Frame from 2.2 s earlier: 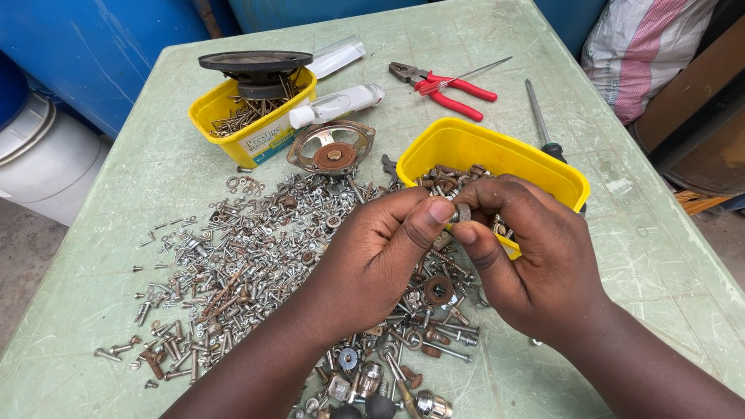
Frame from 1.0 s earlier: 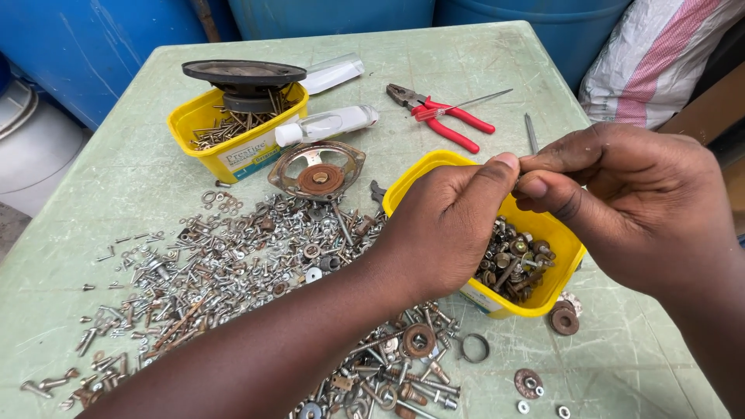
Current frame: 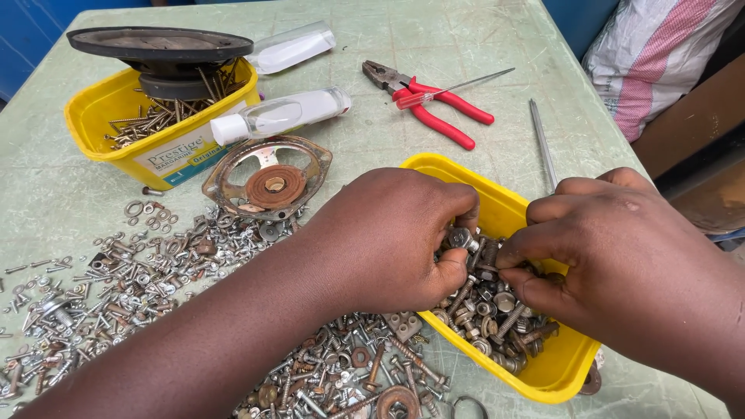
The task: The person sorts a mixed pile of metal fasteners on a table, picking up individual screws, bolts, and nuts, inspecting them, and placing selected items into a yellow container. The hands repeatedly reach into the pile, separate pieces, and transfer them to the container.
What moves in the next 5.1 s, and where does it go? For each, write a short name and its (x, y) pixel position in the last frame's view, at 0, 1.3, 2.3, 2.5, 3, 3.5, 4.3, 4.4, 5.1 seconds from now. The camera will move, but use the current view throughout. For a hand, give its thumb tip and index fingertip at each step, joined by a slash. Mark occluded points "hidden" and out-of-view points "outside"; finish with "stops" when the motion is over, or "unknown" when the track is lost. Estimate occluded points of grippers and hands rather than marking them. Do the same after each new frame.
silver hex bolt: (460, 239) hidden (329, 343) (288, 325) (288, 328) (287, 326) outside outside outside
tarnished hex nut: hidden hidden hidden hidden hidden (537, 307) hidden hidden (344, 396)
left hand: (458, 260)/(454, 229) (440, 237)/(478, 207) (342, 351)/(336, 343) (301, 387)/(264, 384) (311, 393)/(297, 396) outside outside outside outside
right hand: (506, 281)/(508, 278) (507, 294)/(513, 251) (521, 321)/(523, 260) (495, 246)/(514, 224) (556, 343)/(574, 303) (538, 322)/(566, 295) outside outside outside/(344, 369)

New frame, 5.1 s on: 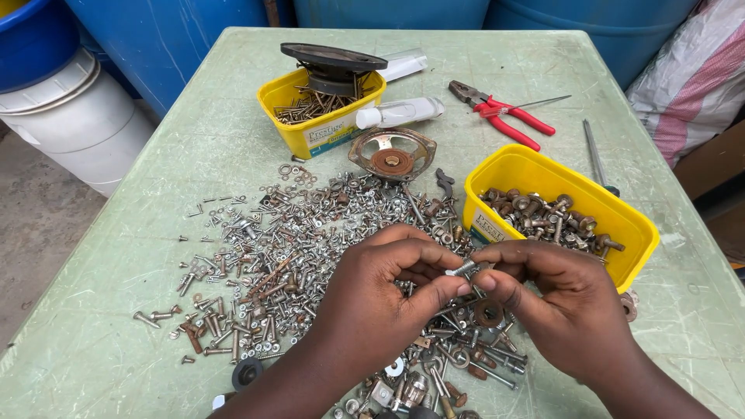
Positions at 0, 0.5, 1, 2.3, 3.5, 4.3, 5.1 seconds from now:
silver hex bolt: (461, 269) (455, 265) (460, 274) (461, 277) (451, 301) hidden (424, 285)
tarnished hex nut: (480, 270) (477, 265) (471, 272) (472, 275) (458, 301) hidden hidden
left hand: (463, 284)/(461, 265) (456, 280)/(449, 261) (456, 289)/(452, 281) (463, 292)/(450, 285) (440, 267)/(426, 321) (446, 281)/(437, 310) (410, 241)/(407, 304)
right hand: (483, 279)/(477, 257) (483, 280)/(469, 249) (479, 278)/(452, 265) (487, 285)/(474, 246) (457, 318)/(451, 291) (453, 292)/(463, 344) (461, 293)/(498, 317)

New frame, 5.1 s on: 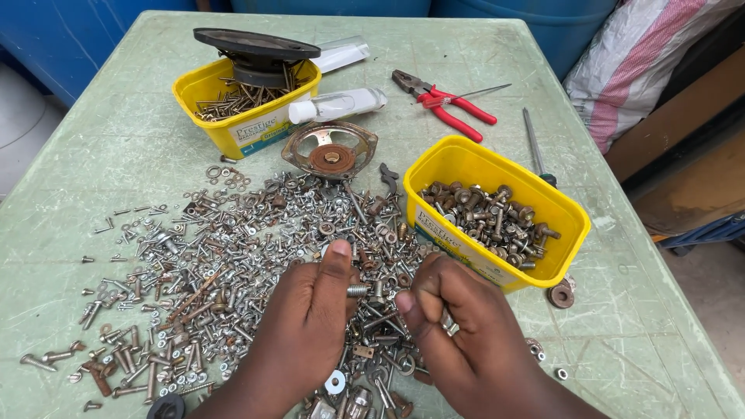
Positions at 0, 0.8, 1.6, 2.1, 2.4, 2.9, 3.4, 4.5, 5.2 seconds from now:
silver hex bolt: (363, 290) hidden outside outside outside hidden hidden hidden hidden
tarnished hex nut: hidden hidden hidden outside (533, 410) hidden hidden hidden hidden
left hand: (346, 243)/(347, 312) (390, 303)/(375, 349) outside outside outside (449, 247)/(447, 217) (489, 259)/(499, 245) (480, 267)/(485, 258) (478, 264)/(490, 248)
right hand: (398, 298)/(436, 323) (397, 344)/(405, 347) outside outside outside/(529, 400) (537, 226)/(521, 208) (515, 236)/(520, 206) (492, 257)/(460, 201) (498, 263)/(517, 269)

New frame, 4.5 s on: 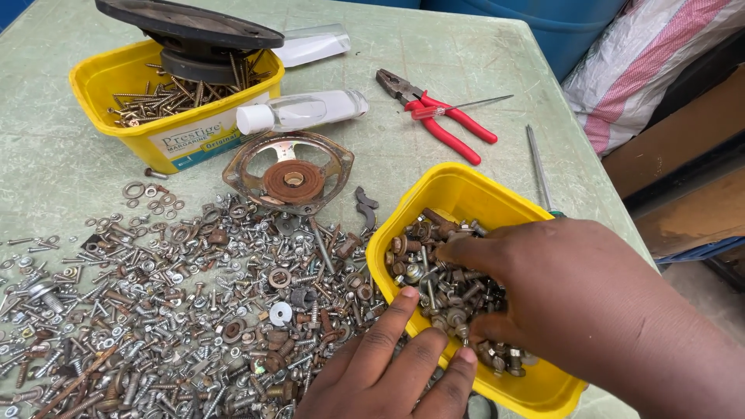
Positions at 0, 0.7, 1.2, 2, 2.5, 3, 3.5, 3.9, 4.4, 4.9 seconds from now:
small brownish nut: hidden hidden hidden hidden hidden hidden (416, 377) (414, 406) (390, 366) (425, 332)
left hand: (464, 370)/(471, 355) (462, 371)/(479, 343) (437, 391)/(463, 348) (419, 411)/(475, 335) (402, 418)/(451, 358) outside/(453, 362) (401, 375)/(434, 316) (371, 394)/(408, 351) (351, 329)/(359, 284) (399, 370)/(404, 319)
right hand: (477, 331)/(439, 250) (484, 339)/(508, 349) (476, 340)/(499, 343) (531, 351)/(524, 360) (486, 371)/(467, 342) (474, 359)/(472, 361) (421, 418)/(422, 384) outside/(421, 389) (415, 369)/(390, 357) (437, 363)/(440, 306)

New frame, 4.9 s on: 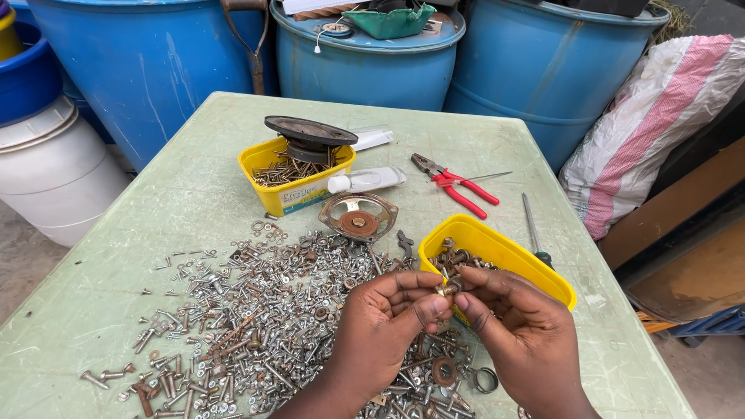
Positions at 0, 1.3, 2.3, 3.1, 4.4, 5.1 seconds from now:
silver hex bolt: (445, 290) (454, 303) (473, 312) hidden hidden hidden
small brownish nut: (455, 286) (458, 305) (470, 310) hidden hidden hidden
left hand: (442, 303)/(443, 283) (446, 308)/(452, 292) (458, 318)/(462, 302) (466, 327)/(478, 320) (465, 344)/(464, 331) (462, 348)/(465, 334)
right hand: (462, 302)/(463, 273) (456, 318)/(460, 299) (482, 324)/(484, 306) (505, 323)/(492, 296) (483, 322)/(490, 320) (491, 335)/(490, 283)

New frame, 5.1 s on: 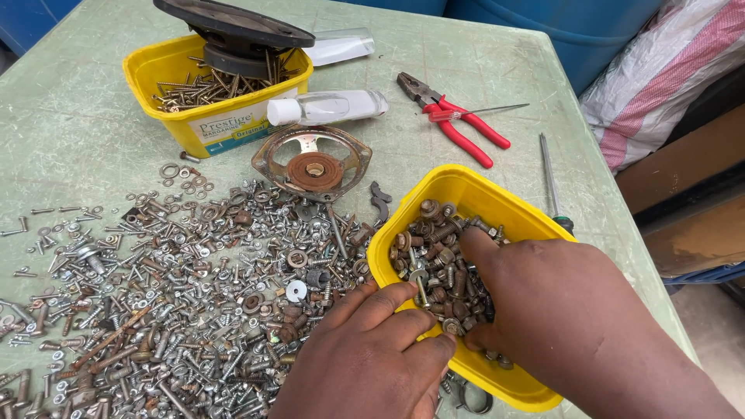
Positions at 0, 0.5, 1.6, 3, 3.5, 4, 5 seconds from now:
left hand: (439, 369)/(445, 345) (432, 372)/(447, 341) (424, 374)/(448, 339) (442, 376)/(447, 340) (437, 374)/(437, 353) (437, 376)/(438, 355) (437, 370)/(459, 330)
right hand: (480, 338)/(486, 266) (482, 244)/(486, 233) (515, 265)/(539, 272) (515, 357)/(525, 318) (550, 315)/(525, 270) (539, 272)/(526, 251) (525, 284)/(509, 293)

